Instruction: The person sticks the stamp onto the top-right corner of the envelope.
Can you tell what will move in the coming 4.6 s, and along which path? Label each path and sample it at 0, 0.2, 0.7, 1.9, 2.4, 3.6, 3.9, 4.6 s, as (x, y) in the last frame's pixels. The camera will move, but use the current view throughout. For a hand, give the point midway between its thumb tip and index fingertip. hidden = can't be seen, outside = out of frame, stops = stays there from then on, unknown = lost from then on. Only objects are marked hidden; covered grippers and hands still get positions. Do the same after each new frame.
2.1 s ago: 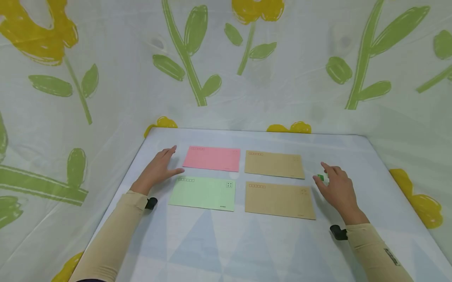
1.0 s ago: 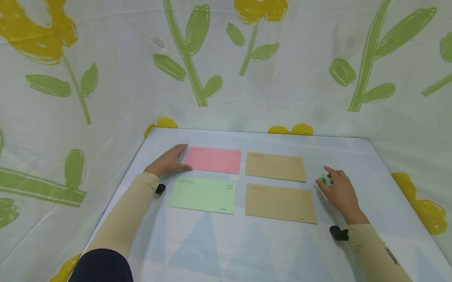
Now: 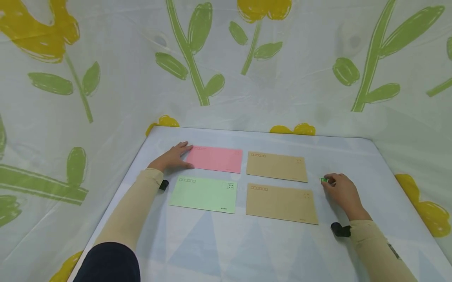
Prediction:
small green postage stamp: (324, 180) (324, 180) (324, 180) (322, 176) (315, 171) (279, 161) (273, 160) (260, 157)
right hand: (325, 182) (324, 182) (324, 182) (324, 175) (317, 170) (281, 160) (275, 159) (261, 156)

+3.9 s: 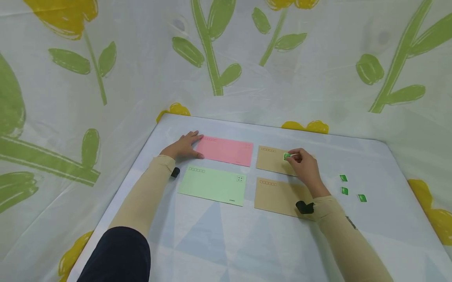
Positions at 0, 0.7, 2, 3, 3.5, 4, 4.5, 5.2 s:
small green postage stamp: (287, 157) (273, 153) (250, 145) (242, 145) stops
right hand: (288, 155) (274, 152) (252, 144) (243, 144) stops

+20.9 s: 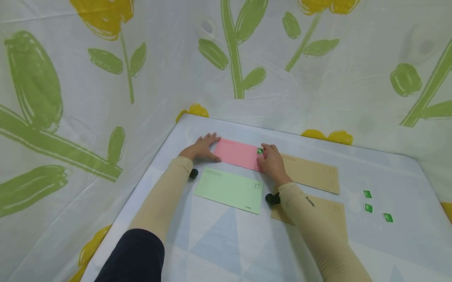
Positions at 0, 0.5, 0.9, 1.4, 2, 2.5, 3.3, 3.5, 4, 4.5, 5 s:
left hand: (219, 149) (219, 149) (219, 149) (219, 148) (224, 147) (230, 148) (236, 149) unknown
right hand: (259, 152) (260, 152) (261, 151) (262, 150) (268, 150) (274, 151) (283, 153) (285, 153) (290, 154) (296, 156) (303, 158)

